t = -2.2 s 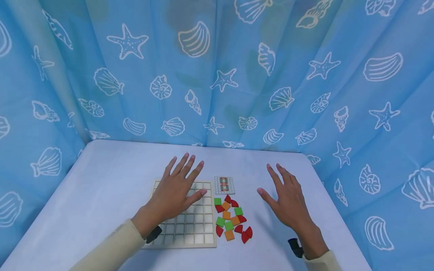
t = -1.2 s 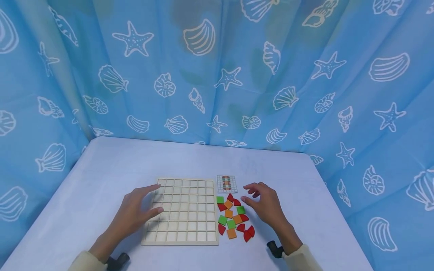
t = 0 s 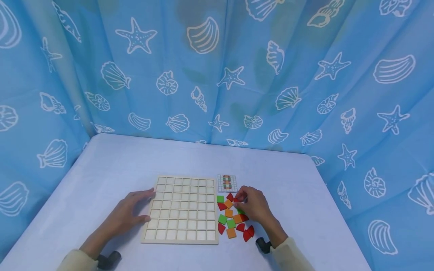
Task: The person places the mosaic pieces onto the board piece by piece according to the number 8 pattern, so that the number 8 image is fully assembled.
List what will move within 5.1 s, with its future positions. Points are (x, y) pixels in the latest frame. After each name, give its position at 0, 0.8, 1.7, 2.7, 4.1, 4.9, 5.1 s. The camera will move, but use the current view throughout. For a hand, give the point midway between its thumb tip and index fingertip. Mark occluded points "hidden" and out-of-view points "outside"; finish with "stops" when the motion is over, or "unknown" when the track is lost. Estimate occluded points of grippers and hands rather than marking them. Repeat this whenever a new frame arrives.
red quarter-circle mosaic piece: (236, 200) (230, 195) (202, 190) (179, 187) stops
right hand: (238, 200) (230, 192) (205, 188) (184, 184) (188, 183) (218, 187) (223, 191)

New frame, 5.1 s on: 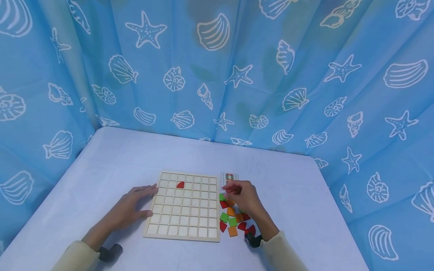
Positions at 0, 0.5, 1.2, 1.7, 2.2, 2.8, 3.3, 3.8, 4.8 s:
orange square mosaic piece: (231, 203) (231, 203) (231, 203) (232, 203) (233, 204) (226, 195) (210, 191) (198, 186) (189, 185)
right hand: (226, 189) (232, 196) (232, 199) (233, 199) (235, 200) (229, 191) (214, 187) (202, 184) (195, 182)

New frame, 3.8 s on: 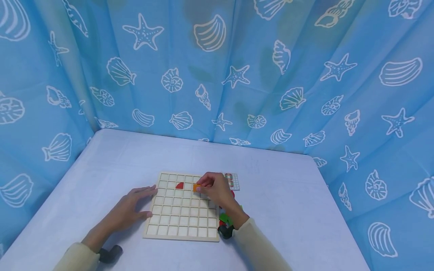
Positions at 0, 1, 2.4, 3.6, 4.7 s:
orange square mosaic piece: (197, 187) (188, 186) stops
red quarter-circle mosaic piece: (233, 193) (233, 193) hidden (231, 192) (223, 187)
right hand: (201, 184) (194, 182) (204, 181) (234, 190) (226, 185)

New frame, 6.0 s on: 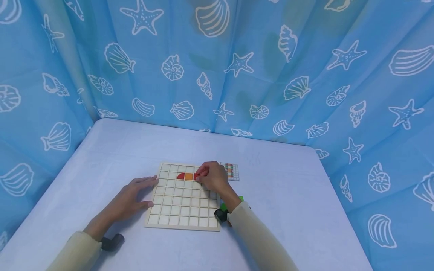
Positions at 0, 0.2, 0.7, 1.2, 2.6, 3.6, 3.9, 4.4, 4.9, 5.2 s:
green square mosaic piece: (223, 188) (223, 188) (223, 188) (223, 188) (223, 186) (198, 184) (190, 184) (182, 184) stops
right hand: (201, 175) (200, 175) (210, 172) (226, 180) (226, 183) (202, 181) (195, 181) (188, 181) stops

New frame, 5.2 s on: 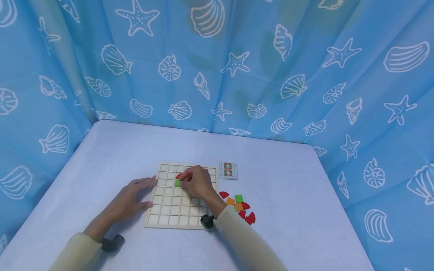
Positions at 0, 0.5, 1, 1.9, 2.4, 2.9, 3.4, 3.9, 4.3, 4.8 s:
green square mosaic piece: (239, 198) (239, 198) (239, 198) (239, 198) (239, 198) (239, 198) (237, 195) (224, 190) (216, 187) (205, 186)
right hand: (185, 181) (187, 180) (204, 180) (238, 189) (240, 195) (241, 196) (240, 191) (228, 186) (220, 184) (210, 182)

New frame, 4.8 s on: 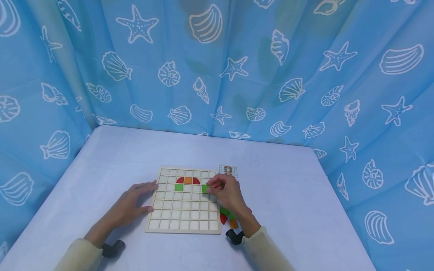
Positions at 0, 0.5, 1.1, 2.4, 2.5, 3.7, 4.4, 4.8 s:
green square mosaic piece: (205, 189) (197, 189) (195, 189) (196, 188) (196, 188) (196, 188) (196, 188) hidden
red quarter-circle mosaic piece: hidden hidden hidden (223, 198) (223, 197) (220, 199) (208, 195) (194, 192)
right hand: (211, 185) (202, 185) (201, 185) (227, 195) (227, 195) (221, 194) (211, 192) (198, 189)

